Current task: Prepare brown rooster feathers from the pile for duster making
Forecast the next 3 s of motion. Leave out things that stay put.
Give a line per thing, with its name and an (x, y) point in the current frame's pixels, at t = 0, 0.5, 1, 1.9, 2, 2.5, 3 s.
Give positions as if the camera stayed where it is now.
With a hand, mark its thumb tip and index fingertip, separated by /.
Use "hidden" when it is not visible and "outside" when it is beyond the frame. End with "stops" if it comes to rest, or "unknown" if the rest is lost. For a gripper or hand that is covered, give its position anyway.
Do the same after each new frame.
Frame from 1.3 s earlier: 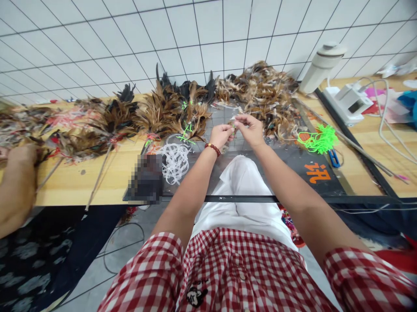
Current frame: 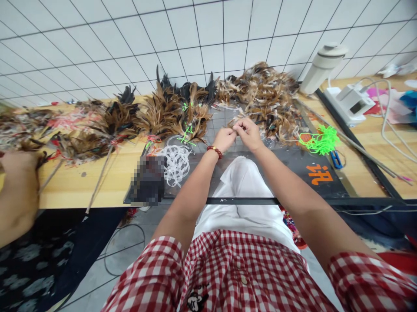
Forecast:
left hand: (235, 134)/(234, 140) (231, 129)/(232, 133) (233, 131)/(234, 129) (227, 134)/(233, 129) (227, 133)/(232, 130) (220, 132)/(222, 132) unknown
right hand: (234, 124)/(236, 130) (230, 129)/(230, 129) (233, 126)/(237, 130) (233, 133)/(227, 129) (233, 133)/(227, 132) (239, 130)/(239, 131) (238, 131)/(239, 132)

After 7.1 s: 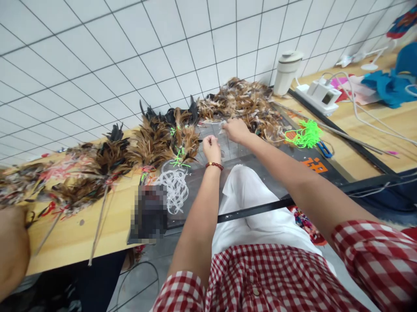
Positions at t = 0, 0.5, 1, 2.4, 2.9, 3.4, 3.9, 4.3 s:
small bunch of brown feathers: hidden (219, 136) (213, 140) (217, 145) (222, 145) (231, 149) (229, 148) (226, 150)
left hand: (212, 137)/(213, 137) (218, 134)/(218, 134) (213, 136)/(213, 137) (213, 134)/(213, 138) (217, 137)/(218, 139) (229, 136)/(227, 142) (230, 138)/(229, 140) (224, 137)/(225, 140)
right hand: (226, 131)/(223, 131) (219, 137)/(218, 139) (231, 126)/(233, 125) (232, 142)/(234, 141) (228, 144)/(230, 145) (227, 137)/(232, 139) (229, 136)/(227, 140) (235, 133)/(228, 131)

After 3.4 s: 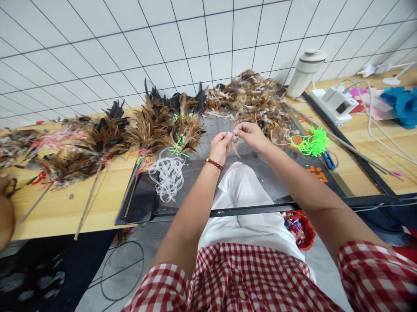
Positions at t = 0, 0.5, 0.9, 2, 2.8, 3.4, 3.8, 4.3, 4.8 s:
small bunch of brown feathers: (234, 145) (232, 144) (228, 145) (223, 143) (226, 139) (231, 145) (225, 144) (224, 141) (231, 142)
left hand: (234, 131)/(231, 137) (234, 134)/(234, 136) (228, 132)/(229, 134) (221, 130)/(220, 133) (227, 130)/(226, 133) (239, 135)/(235, 140) (226, 131)/(225, 134) (224, 129)/(224, 131) (235, 133)/(234, 136)
right hand: (231, 132)/(236, 134) (234, 131)/(231, 135) (240, 129)/(233, 125) (239, 128)/(237, 128) (227, 137)/(231, 141) (230, 135)/(234, 136) (238, 133)/(240, 134) (229, 142)/(231, 143) (234, 125)/(239, 128)

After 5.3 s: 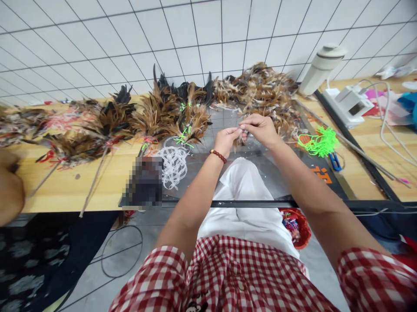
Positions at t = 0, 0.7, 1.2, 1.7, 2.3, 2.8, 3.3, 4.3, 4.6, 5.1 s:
small bunch of brown feathers: (239, 137) (232, 143) (231, 135) (235, 136) (242, 139) (230, 136) (228, 136) (230, 139) stops
left hand: (244, 129)/(244, 131) (236, 126)/(235, 128) (232, 123)/(232, 124) (239, 124)/(238, 128) (247, 128)/(244, 131) (232, 121)/(230, 123) (227, 124)/(228, 125) (230, 125)/(231, 127) (231, 124)/(231, 126) (235, 123)/(234, 126)
right hand: (238, 126)/(239, 127) (251, 122)/(245, 123) (236, 136)/(233, 136) (242, 120)/(244, 124) (239, 127)/(241, 128) (232, 142)/(234, 143) (275, 118)/(270, 117) (259, 123)/(256, 122) (263, 124)/(261, 125) (239, 122)/(243, 128)

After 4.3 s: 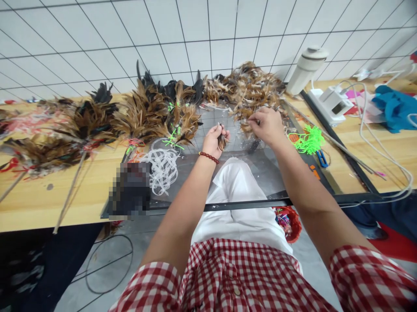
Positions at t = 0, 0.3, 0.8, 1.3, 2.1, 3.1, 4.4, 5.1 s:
small bunch of brown feathers: (222, 140) (222, 140) (225, 139) (223, 139) (229, 143) (231, 137) (229, 138) (231, 142)
left hand: (220, 126)/(222, 127) (222, 125)/(222, 127) (226, 124)/(225, 126) (227, 123)/(225, 126) (238, 126)/(235, 134) (232, 128)/(233, 129) (233, 126)/(231, 130) (244, 131)/(237, 136)
right hand: (250, 123)/(247, 122) (254, 124)/(252, 125) (230, 123)/(234, 129) (225, 133)/(230, 136) (235, 122)/(231, 124) (232, 125)/(238, 126) unknown

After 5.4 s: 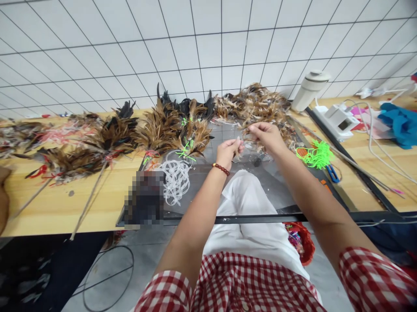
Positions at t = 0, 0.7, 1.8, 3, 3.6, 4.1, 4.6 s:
small bunch of brown feathers: (238, 151) (236, 151) (243, 153) (247, 157) (242, 152) (237, 151) (237, 151)
left hand: (242, 139)/(242, 143) (236, 138)/(236, 141) (248, 142)/(247, 145) (253, 148)/(251, 153) (242, 143)/(245, 146) (238, 140)/(240, 141) (238, 138)/(239, 141)
right hand: (247, 130)/(249, 133) (243, 143)/(238, 145) (244, 142)/(243, 143) (246, 145)/(248, 149) (259, 117)/(256, 118) (241, 146)/(244, 149) (242, 146)/(249, 150)

